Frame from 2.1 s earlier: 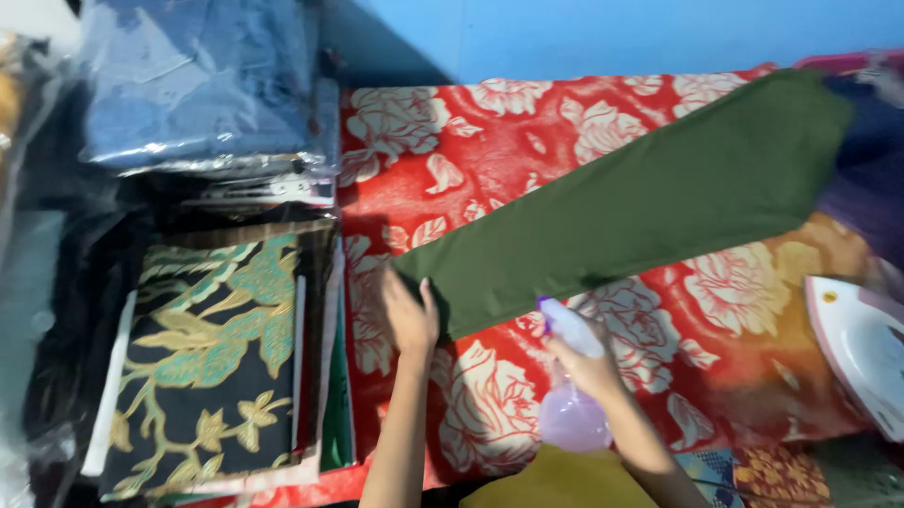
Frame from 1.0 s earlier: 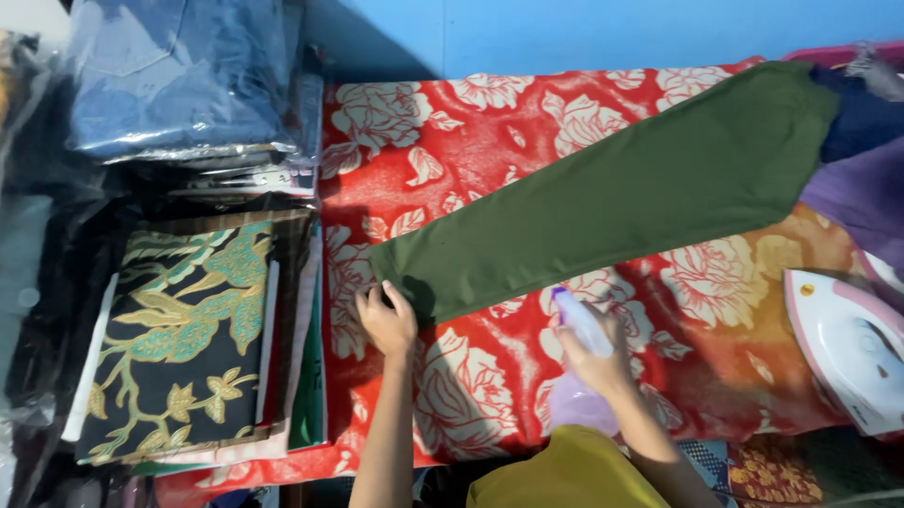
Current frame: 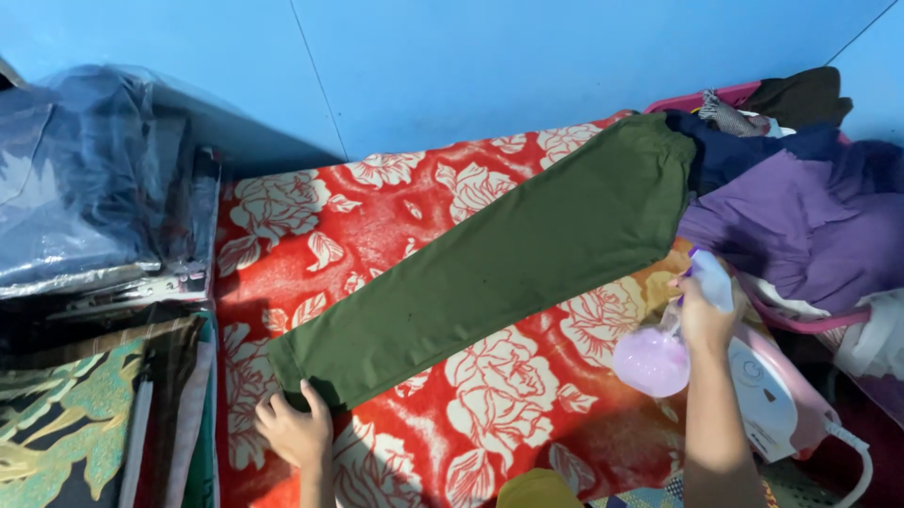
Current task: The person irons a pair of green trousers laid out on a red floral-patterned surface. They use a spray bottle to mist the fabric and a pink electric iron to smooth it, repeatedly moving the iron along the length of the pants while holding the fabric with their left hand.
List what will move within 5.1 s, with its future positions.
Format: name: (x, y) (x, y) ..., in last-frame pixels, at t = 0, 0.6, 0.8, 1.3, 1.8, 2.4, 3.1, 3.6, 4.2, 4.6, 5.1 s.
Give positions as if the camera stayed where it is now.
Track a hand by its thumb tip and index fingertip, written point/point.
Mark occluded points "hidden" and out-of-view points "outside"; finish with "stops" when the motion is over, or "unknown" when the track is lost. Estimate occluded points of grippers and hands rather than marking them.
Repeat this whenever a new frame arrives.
purple spray bottle: (672, 332) (646, 390) (593, 425) (451, 492) (611, 447) (707, 383) (807, 306) hidden hidden hidden hidden
pink and white electric iron: (767, 395) (767, 395) (767, 395) (767, 395) (767, 395) (767, 395) (767, 395) (719, 397) (353, 317) (325, 318) (325, 321)
left hand: (302, 383)/(284, 400) (283, 395)/(280, 401) (265, 407)/(268, 405) (235, 431)/(233, 416) (267, 410)/(260, 412) (269, 395)/(250, 415) (251, 382)/(245, 402) (252, 394)/(239, 396) (295, 384)/(267, 354) (301, 384)/(270, 358) (297, 387)/(268, 362)
right hand: (683, 281)/(683, 273) (647, 349)/(634, 339) (583, 379)/(575, 377) (435, 471)/(414, 459) (604, 404)/(602, 398) (711, 347)/(706, 336) (807, 294)/(871, 292) (684, 343)/(687, 351) (323, 315)/(325, 299) (296, 336)/(307, 311) (293, 336)/(305, 311)

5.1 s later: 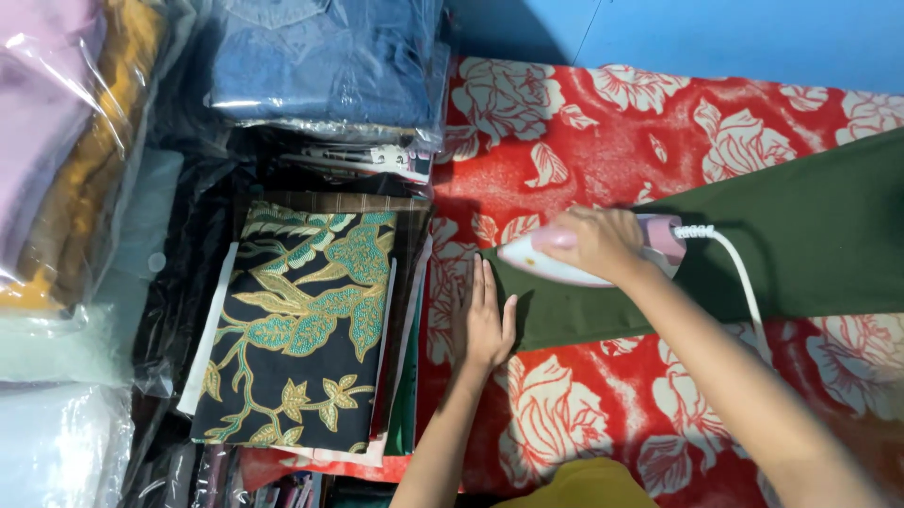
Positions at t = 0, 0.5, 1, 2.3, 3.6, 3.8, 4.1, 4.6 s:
pink and white electric iron: (597, 251) (598, 257) (577, 275) (626, 308) (623, 313) (627, 314) (624, 302) (629, 263)
left hand: (513, 299)/(488, 264) (498, 298)/(484, 265) (466, 300)/(469, 267) (495, 292)/(496, 278) stops
right hand: (541, 252)/(559, 230) (544, 258)/(559, 238) (523, 288)/(532, 263) (573, 320)/(583, 292) (570, 324)/(582, 296) (575, 317)/(586, 291) (570, 294)/(583, 272) (571, 248)/(588, 233)

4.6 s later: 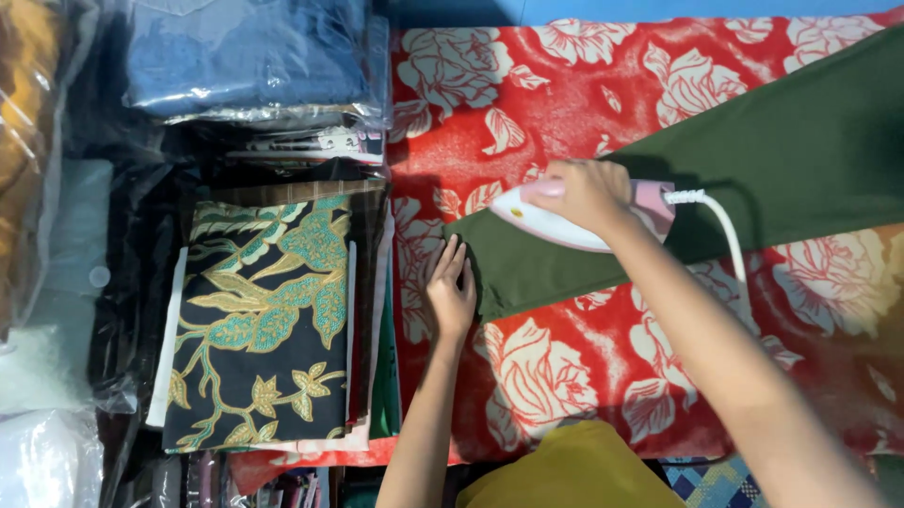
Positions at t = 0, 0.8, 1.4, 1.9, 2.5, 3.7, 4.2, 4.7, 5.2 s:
pink and white electric iron: (586, 213) (601, 264) (770, 234) (779, 243) (706, 222) (652, 179) (603, 195) (582, 197) (719, 148)
left hand: (464, 264)/(465, 247) (465, 260)/(461, 247) (540, 262)/(510, 226) (539, 266)/(507, 232) (540, 268)/(510, 232) (553, 267)/(509, 230) (552, 271)/(493, 238) (544, 271)/(483, 245) (531, 263)/(484, 244)
right hand: (530, 207)/(547, 191) (539, 261)/(553, 255) (713, 202)/(728, 210) (727, 200)/(744, 210) (638, 230)/(662, 216) (585, 173)/(606, 160) (538, 199)/(546, 180) (515, 203)/(526, 183) (663, 124)/(687, 110)

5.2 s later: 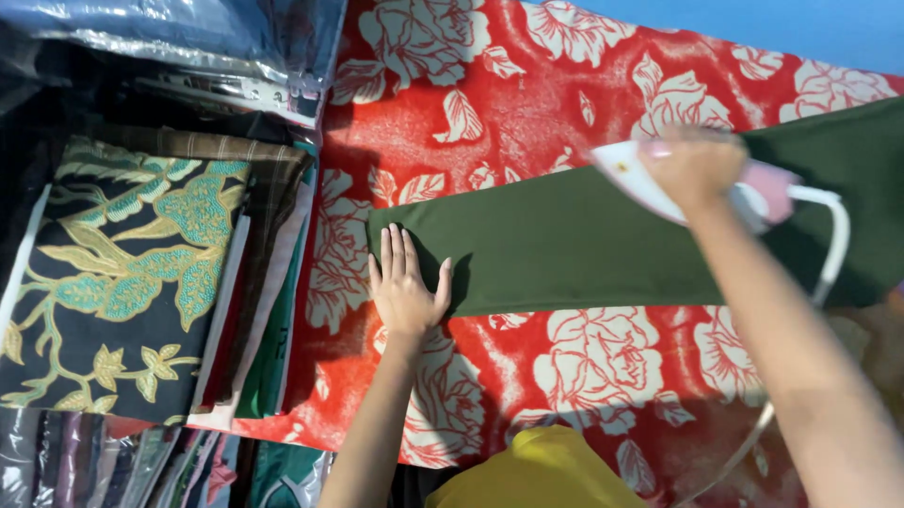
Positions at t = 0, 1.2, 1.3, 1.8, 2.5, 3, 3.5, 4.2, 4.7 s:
green trousers: (671, 233) (671, 233) (671, 233) (681, 219) (538, 269) (518, 248) stops
pink and white electric iron: (692, 185) (666, 239) (655, 259) (678, 399) (702, 442) (672, 385) (602, 271) (594, 293) (563, 307)
left hand: (448, 264)/(404, 231) (440, 255)/(394, 223) (420, 247)/(371, 225) (406, 241)/(374, 247) (137, 210)/(120, 232) (342, 262)/(324, 219) (473, 280)/(458, 238) (465, 277)/(454, 238) (445, 271)/(435, 235)
right hand: (642, 143)/(672, 133) (601, 211)/(637, 208) (583, 248)/(618, 238) (602, 380)/(641, 369) (644, 414)/(695, 401) (638, 380)/(680, 347) (548, 270)/(586, 251) (541, 301)/(585, 282) (516, 322)/(523, 292)

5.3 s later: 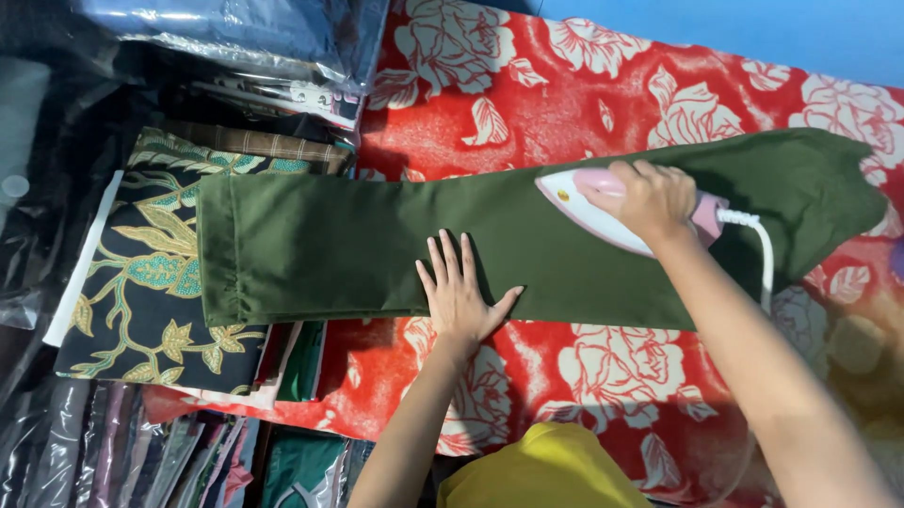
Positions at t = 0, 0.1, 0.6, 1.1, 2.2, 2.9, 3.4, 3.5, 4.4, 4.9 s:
pink and white electric iron: (630, 209) (618, 203) (572, 199) (555, 203) (615, 272) (610, 325) (653, 301) (656, 281) (670, 242) (648, 234)
left hand: (522, 294)/(464, 235) (521, 294)/(465, 234) (520, 296)/(464, 237) (522, 297)/(464, 240) (505, 287)/(461, 243) (502, 285)/(463, 247) (539, 292)/(520, 245) (535, 295)/(520, 247) (527, 292)/(507, 244) (528, 292)/(508, 245)
right hand: (583, 201)/(610, 177) (570, 208)/(592, 182) (519, 201)/(545, 175) (502, 206)/(524, 181) (565, 277)/(590, 252) (607, 275)/(611, 243) (700, 249)/(730, 245) (713, 230)/(744, 234) (726, 193)/(760, 193) (702, 185)/(739, 190)

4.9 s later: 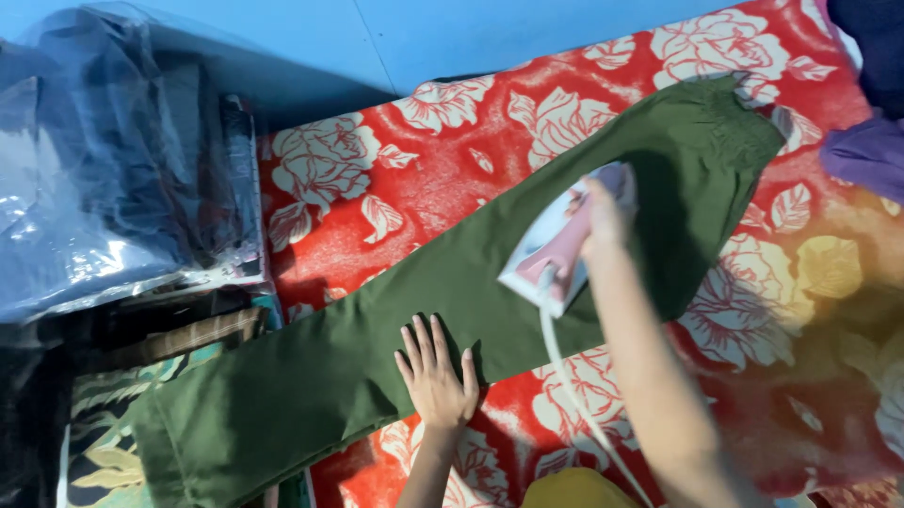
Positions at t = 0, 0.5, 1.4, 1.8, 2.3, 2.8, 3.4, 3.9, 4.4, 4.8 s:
pink and white electric iron: (565, 240) (613, 232) (590, 238) (591, 237) (548, 233) (630, 204) (623, 221) (619, 214) (662, 174) (651, 185)
left hand: (469, 353)/(431, 318) (475, 352)/(428, 319) (456, 308)/(409, 275) stops
right hand: (585, 178)/(626, 163) (577, 205)/(571, 168) (529, 213)/(546, 193) (529, 216)/(553, 199) (485, 224)/(498, 204) (570, 169)/(593, 154) (567, 185)/(593, 169) (566, 188)/(582, 169) (619, 123)/(650, 107) (603, 146)/(623, 126)

